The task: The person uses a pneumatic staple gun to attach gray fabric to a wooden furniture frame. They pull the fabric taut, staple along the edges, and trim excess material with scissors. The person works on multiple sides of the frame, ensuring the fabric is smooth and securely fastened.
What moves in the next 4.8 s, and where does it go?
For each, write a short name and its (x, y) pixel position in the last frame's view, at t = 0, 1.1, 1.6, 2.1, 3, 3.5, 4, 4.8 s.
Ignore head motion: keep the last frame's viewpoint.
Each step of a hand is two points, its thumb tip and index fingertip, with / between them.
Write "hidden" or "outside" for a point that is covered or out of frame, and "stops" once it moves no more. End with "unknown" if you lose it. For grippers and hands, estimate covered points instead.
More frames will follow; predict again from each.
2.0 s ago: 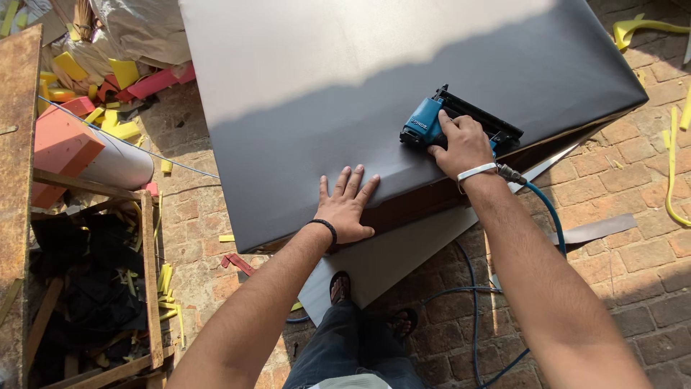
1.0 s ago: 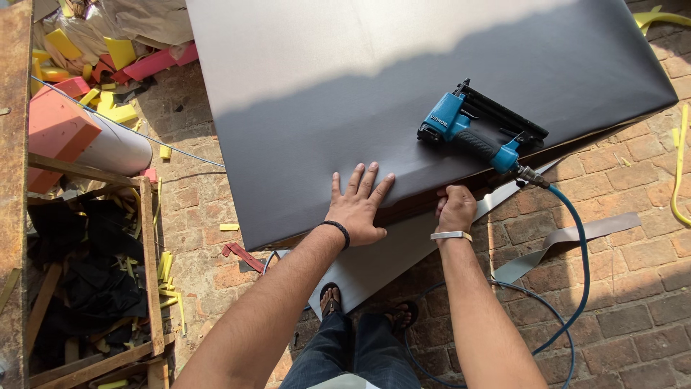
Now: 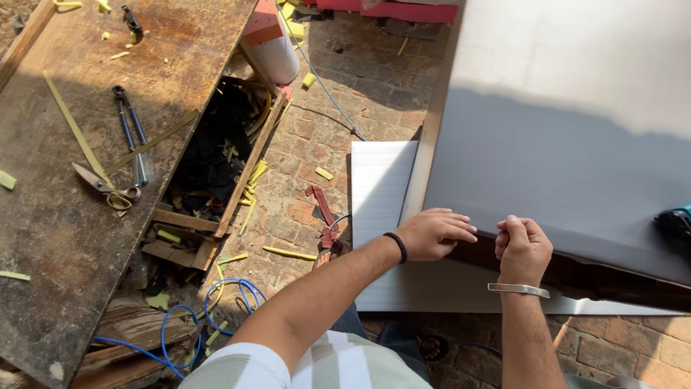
dark-handled pincers: (128, 117) (119, 91) (359, 118) outside outside outside outside outside
left hand: (451, 241)/(470, 231) (176, 134)/(171, 137) (395, 256)/(410, 219) (543, 326)/(585, 289) (539, 302)/(593, 260) (543, 304)/(594, 260) (542, 304)/(595, 260) (564, 328)/(577, 294)
right hand: (509, 216)/(501, 226) (278, 175)/(283, 180) (407, 204)/(421, 187) outside (637, 388)/(642, 371) outside/(646, 373) (592, 334)/(574, 324) (558, 372)/(540, 355)

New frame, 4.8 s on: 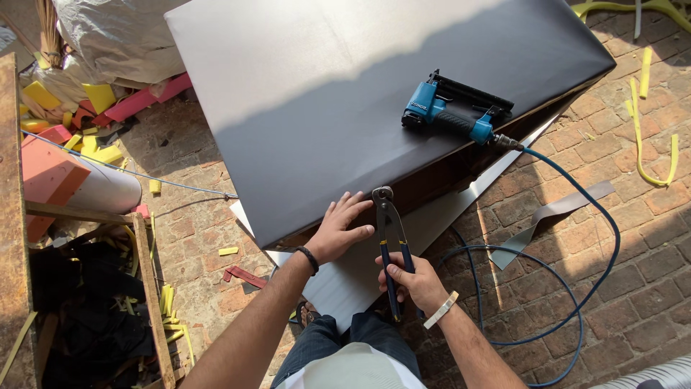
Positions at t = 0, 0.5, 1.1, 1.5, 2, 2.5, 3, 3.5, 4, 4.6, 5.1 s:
blue pneumatic staple gun: (453, 111) (453, 111) (453, 111) (453, 111) (453, 111) (464, 108) (452, 204) (439, 218) (457, 216) (470, 204) (350, 246)
dark-handled pincers: (393, 246) (309, 261) (111, 340) (48, 348) outside stops
left hand: (373, 232)/(373, 202) (321, 251)/(321, 250) (100, 327)/(105, 336) (39, 350)/(54, 344) (245, 235)/(250, 226) (358, 236)/(367, 180) (362, 235)/(364, 175) (367, 235)/(370, 176) (376, 230)/(379, 173) (393, 220)/(396, 174) (343, 267)/(310, 239)
right hand: (389, 265)/(379, 261) (318, 291)/(320, 277) (248, 328)/(254, 309) (249, 305)/(261, 288) (391, 227)/(402, 216) (446, 136)/(473, 89) (435, 226)/(444, 222) (418, 232)/(425, 230) (433, 234)/(444, 222) (448, 226)/(441, 212) (365, 236)/(341, 228)

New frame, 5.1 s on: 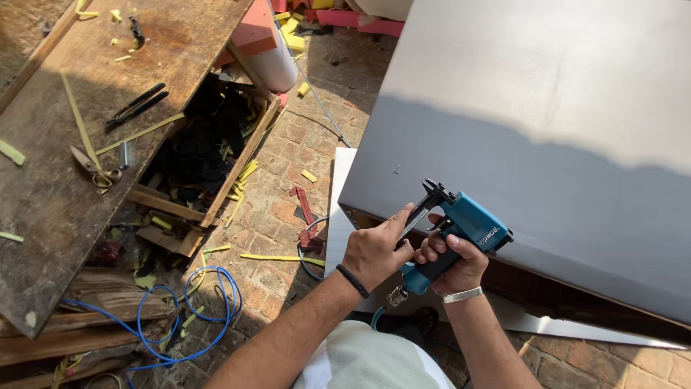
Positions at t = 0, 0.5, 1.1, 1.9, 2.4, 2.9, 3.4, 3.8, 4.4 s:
blue pneumatic staple gun: (451, 232) (204, 200) (108, 146) (130, 139) (121, 141) (144, 150) (170, 171) (196, 239) (298, 337)
silver strip of staples: (125, 155) (125, 155) (125, 155) (136, 180) (129, 178) (130, 168) (82, 139) (228, 213) hidden
left hand: (413, 245)/(408, 202) (213, 247)/(226, 254) (138, 202)/(155, 213) (141, 187)/(132, 186) (127, 182)/(128, 182) (133, 173)/(131, 177) (97, 146)/(97, 146) (219, 221)/(232, 215) (291, 287)/(309, 294)
right hand: (452, 239)/(434, 217) (271, 199)/(261, 187) (165, 143)/(168, 153) (183, 148)/(187, 156) (172, 149)/(183, 155) (195, 160)/(206, 162) (225, 182)/(230, 181) (253, 261)/(254, 248) (338, 348)/(337, 322)

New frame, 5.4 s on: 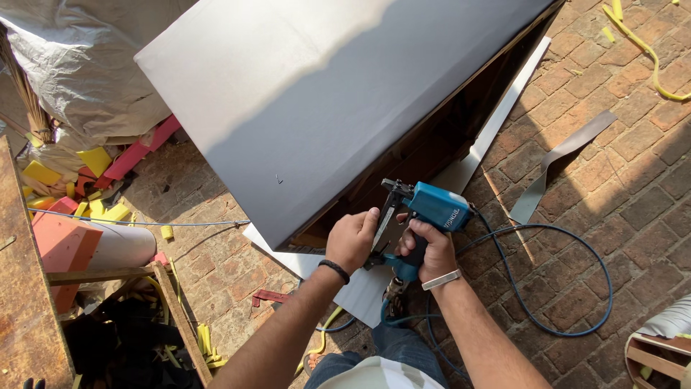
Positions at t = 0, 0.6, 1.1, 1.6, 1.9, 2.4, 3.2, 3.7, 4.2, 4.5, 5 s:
blue pneumatic staple gun: (423, 219) (419, 177) (432, 170) (452, 155) (466, 165) (550, 127) outside outside outside outside outside
left hand: (370, 210)/(376, 227) (347, 231)/(335, 171) unknown
right hand: (412, 221)/(402, 218) (408, 187)/(413, 197) (420, 181)/(422, 185) (438, 168)/(439, 172) (452, 183)/(456, 189) (526, 155)/(529, 164) (592, 38)/(597, 47) outside outside outside outside

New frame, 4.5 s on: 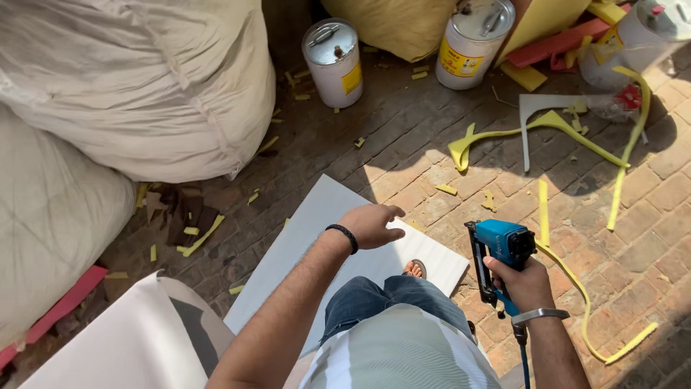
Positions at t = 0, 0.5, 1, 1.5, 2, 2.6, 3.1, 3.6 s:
blue pneumatic staple gun: (500, 251) (539, 327) outside outside outside (244, 385) stops
left hand: (398, 235)/(397, 214) (440, 221)/(447, 217) (416, 272)/(422, 279) (331, 315)/(341, 322) (327, 352)/(371, 357) (365, 386)/outside (366, 374)/outside (365, 373)/outside
right hand: (486, 261)/(494, 270) (489, 357)/(519, 318) outside (226, 384)/outside (223, 364)/(233, 385) unknown

